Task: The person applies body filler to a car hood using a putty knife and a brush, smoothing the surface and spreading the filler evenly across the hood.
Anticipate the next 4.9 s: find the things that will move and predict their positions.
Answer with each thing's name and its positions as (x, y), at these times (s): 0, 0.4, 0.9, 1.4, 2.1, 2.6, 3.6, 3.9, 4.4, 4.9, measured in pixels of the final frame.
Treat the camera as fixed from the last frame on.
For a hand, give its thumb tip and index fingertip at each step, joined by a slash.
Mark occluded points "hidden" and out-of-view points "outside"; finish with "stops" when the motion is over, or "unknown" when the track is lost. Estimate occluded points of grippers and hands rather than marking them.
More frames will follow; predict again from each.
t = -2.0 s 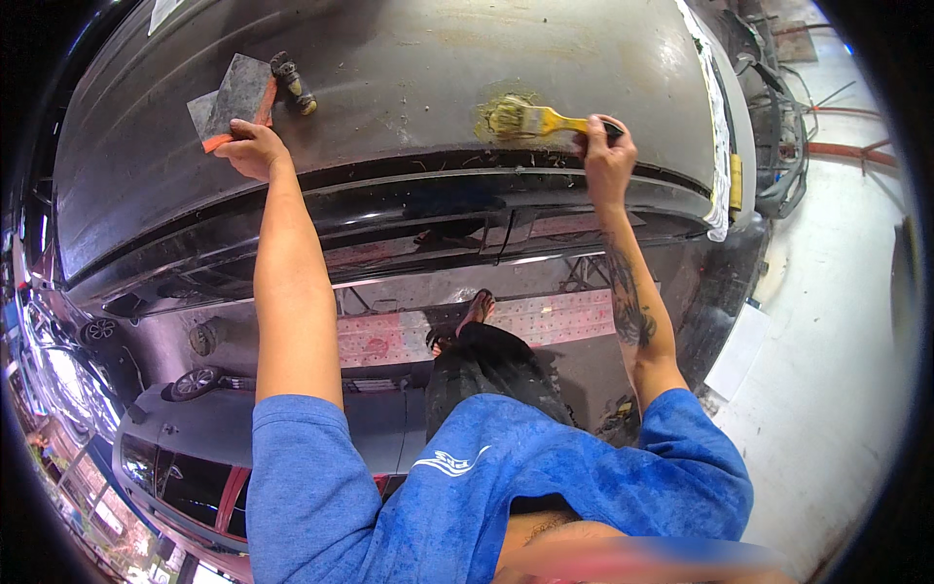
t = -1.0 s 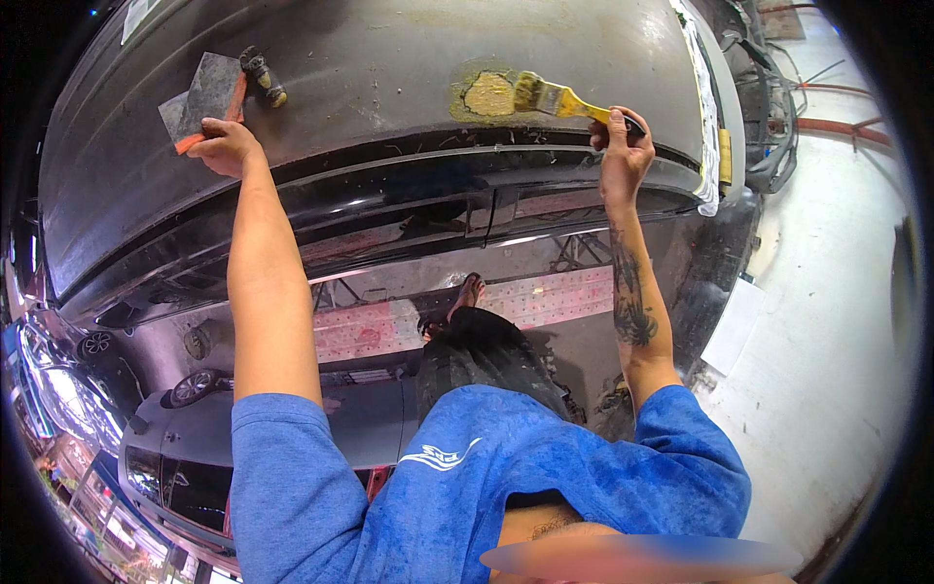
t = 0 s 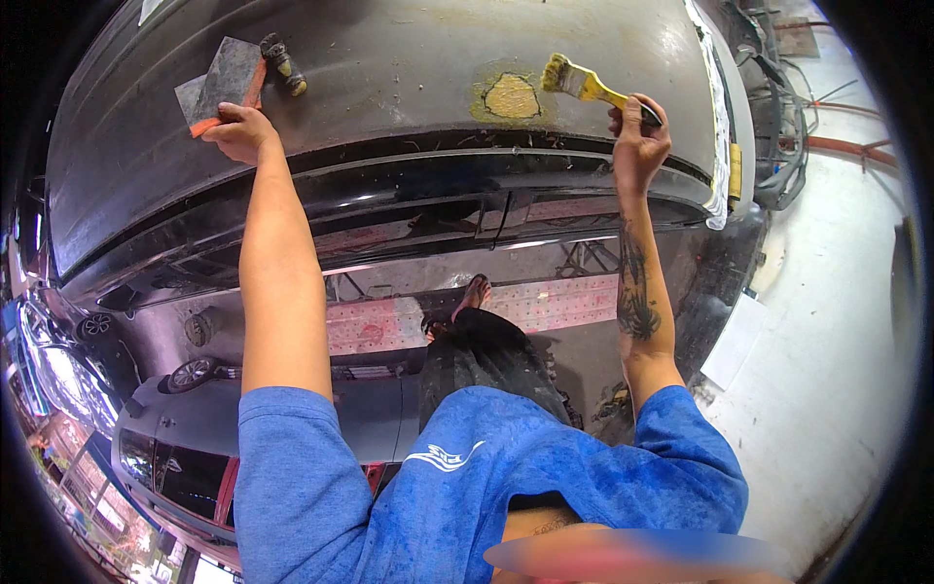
yellow-handled paintbrush: (593, 86) (553, 93) (554, 117) (566, 102) (559, 95) (562, 97) (573, 106) (569, 96) stops
metal putty scraper with orange grip: (196, 104) (196, 104) (196, 103) (197, 103) (190, 150) (204, 155) (236, 147) (231, 149) stops
metal putty scraper with orange grip: (236, 74) (238, 73) (238, 75) (239, 78) (229, 113) (242, 117) (267, 110) (263, 113) stops
left hand: (223, 104)/(218, 126) (225, 103)/(221, 126) (226, 102)/(221, 124) (224, 106)/(221, 123) (212, 150)/(209, 161) (244, 145)/(237, 153) (274, 142)/(276, 149) stops
right hand: (627, 100)/(627, 97) (562, 127)/(560, 106) (575, 157)/(573, 132) (584, 138)/(593, 123) (601, 101)/(595, 98) (611, 111)/(601, 108) (615, 127)/(605, 123) (612, 120)/(602, 116) (608, 120)/(599, 116) unknown

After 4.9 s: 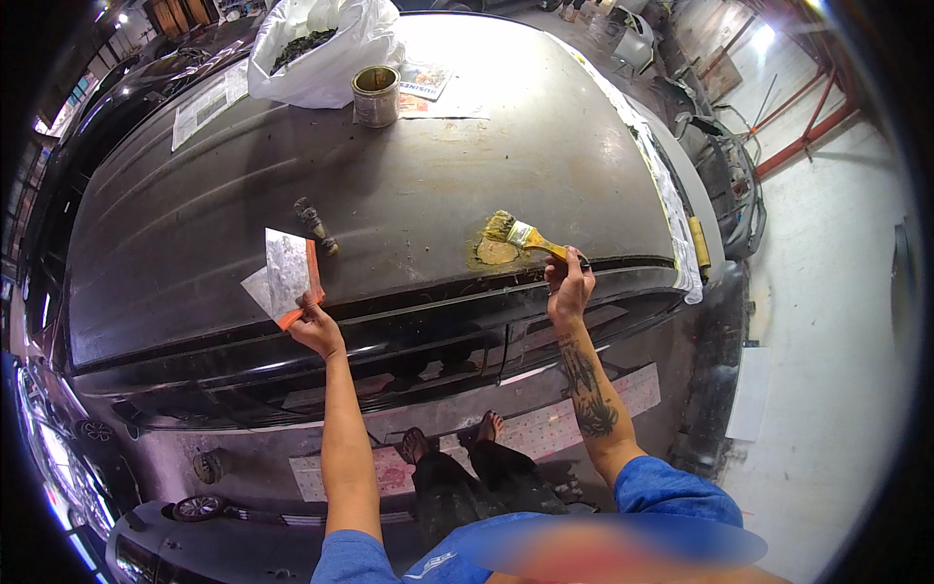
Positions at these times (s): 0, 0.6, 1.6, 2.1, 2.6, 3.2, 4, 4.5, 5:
yellow-handled paintbrush: (535, 237) (536, 239) (543, 244) (547, 240) (469, 80) (408, 70) (242, 194) stops
metal putty scraper with orange grip: (264, 293) (264, 292) (259, 290) (259, 293) (277, 290) (297, 274) (377, 316) (395, 337) (371, 391)
metal putty scraper with orange grip: (292, 266) (292, 266) (285, 264) (285, 268) (297, 260) (305, 251) (412, 269) (451, 295) (403, 342)
left hand: (306, 290)/(304, 301) (304, 289)/(298, 296) (296, 286)/(292, 299) (294, 289)/(286, 298) (310, 289)/(294, 295) (325, 280)/(315, 287) (412, 324)/(421, 316) (427, 342)/(460, 354) (393, 386)/(432, 376)

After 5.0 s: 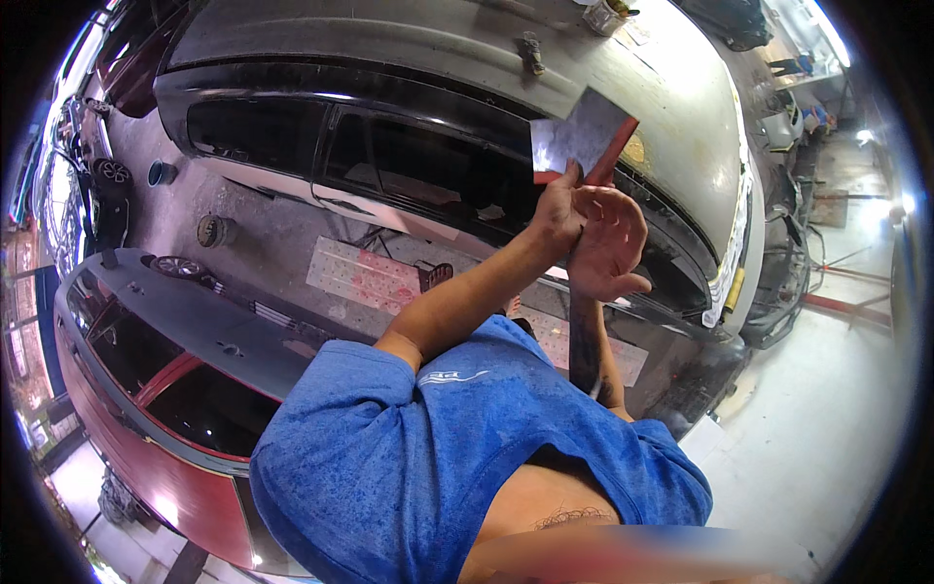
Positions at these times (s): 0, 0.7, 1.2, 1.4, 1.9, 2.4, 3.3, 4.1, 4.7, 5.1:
metal putty scraper with orange grip: (552, 150) (616, 171) (561, 172) (557, 175) (472, 138) (437, 75) hidden hidden hidden hidden
metal putty scraper with orange grip: (600, 133) (667, 185) (618, 192) (607, 197) (650, 185) (617, 137) (615, 133) (591, 116) (584, 108) (576, 99)
left hand: (569, 156)/(601, 163) (620, 202)/(631, 193) (569, 204)/(575, 195) (567, 204)/(566, 201) (447, 135)/(450, 147) (429, 67)/(411, 72) (435, 69)/(422, 68) (440, 69)/(445, 72) (442, 69)/(450, 74) (441, 71)/(451, 83)
right hand: (653, 300)/(627, 195) (662, 253)/(642, 202) (700, 252)/(668, 202) (612, 223)/(597, 210) (659, 187)/(655, 184) (612, 125)/(610, 108) (610, 122)/(606, 106) (579, 104)/(592, 97) (573, 97)/(581, 89) (545, 77)/(552, 72)

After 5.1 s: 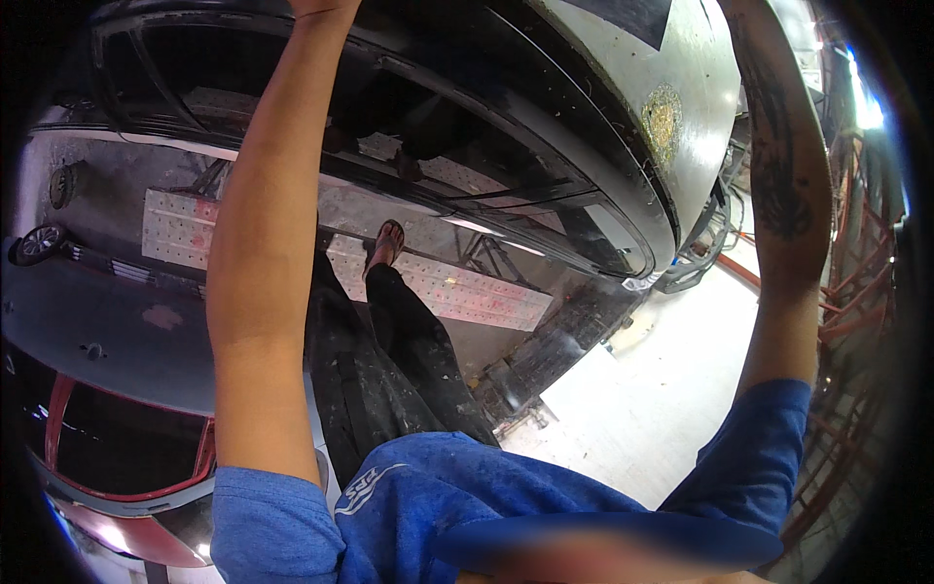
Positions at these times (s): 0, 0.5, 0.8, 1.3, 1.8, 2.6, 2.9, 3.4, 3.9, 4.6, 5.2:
metal putty scraper with orange grip: hidden (216, 34) (232, 243) (346, 333) (346, 326) (338, 308) (332, 299) (267, 337) (272, 368) (277, 375) (277, 379)
metal putty scraper with orange grip: (628, 15) (622, 6) (622, 7) outside outside outside outside outside outside outside outside
left hand: outside (278, 19)/(208, 10) (237, 269)/(207, 264) (319, 340)/(330, 341) (322, 328)/(333, 327) (315, 311)/(326, 314) (310, 305)/(319, 303) (247, 346)/(257, 340) (257, 376)/(266, 374) (261, 382)/(271, 380) (260, 387)/(271, 386)

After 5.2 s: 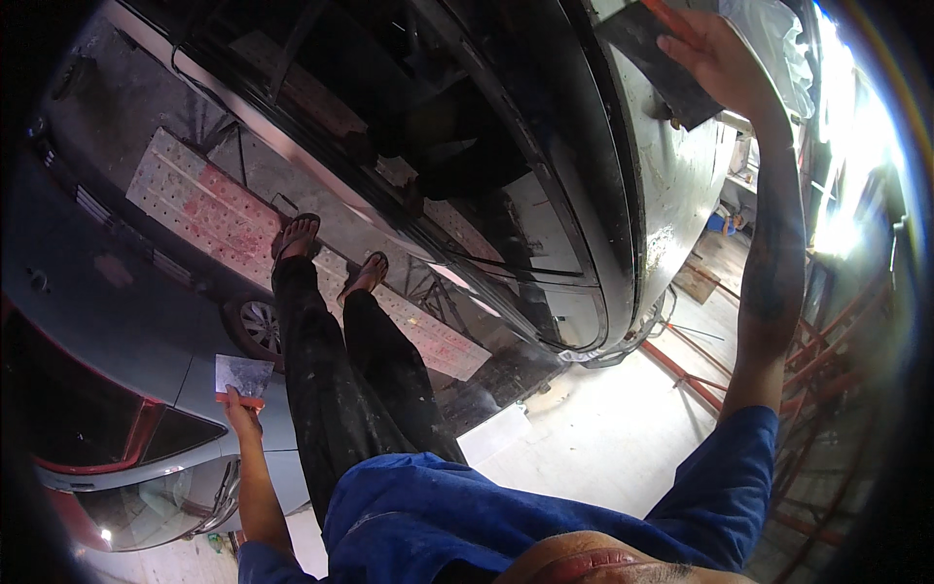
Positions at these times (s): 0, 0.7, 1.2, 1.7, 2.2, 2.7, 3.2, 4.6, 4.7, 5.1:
metal putty scraper with orange grip: (242, 380) (238, 381) (239, 387) (238, 388) (240, 388) (238, 391) (241, 393) (235, 397) (233, 393) (223, 369)
metal putty scraper with orange grip: (664, 60) (658, 68) (663, 80) (663, 80) (669, 85) (659, 30) (660, 29) outside stops
left hand: (224, 385)/(233, 385) (221, 385)/(232, 387) (223, 391)/(233, 394) (223, 392)/(232, 394) (223, 391)/(232, 393) (222, 396)/(230, 396) (224, 399)/(233, 399) (222, 407)/(230, 402) (219, 406)/(226, 399) (207, 380)/(215, 376)
right hand: (668, 48)/(667, 23) (670, 61)/(672, 59) (666, 51)/(656, 27) (669, 74)/(668, 50) (670, 65)/(671, 35) (659, 9)/(677, 9) outside outside outside outside

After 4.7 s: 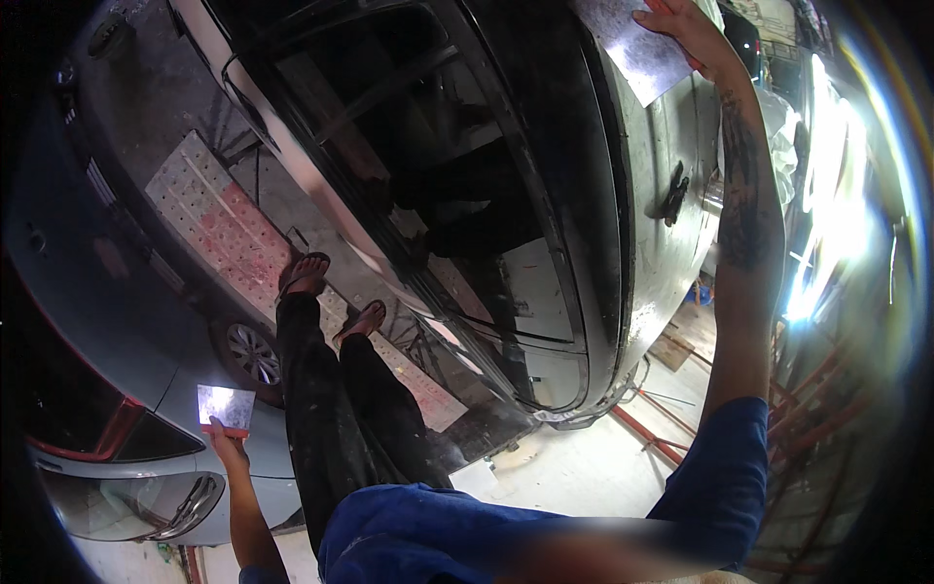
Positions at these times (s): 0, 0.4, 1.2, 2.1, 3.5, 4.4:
metal putty scraper with orange grip: (225, 409) (222, 384) outside outside outside (586, 46)
metal putty scraper with orange grip: (639, 41) (641, 43) (631, 88) (605, 99) (572, 386) (610, 248)
left hand: (210, 419)/(216, 413) (205, 391)/(212, 389) outside outside outside (579, 27)/(582, 64)
right hand: (645, 24)/(638, 22) (638, 10)/(663, 26) (635, 69)/(643, 75) (627, 55)/(625, 64) (582, 394)/(577, 383) (607, 249)/(599, 252)

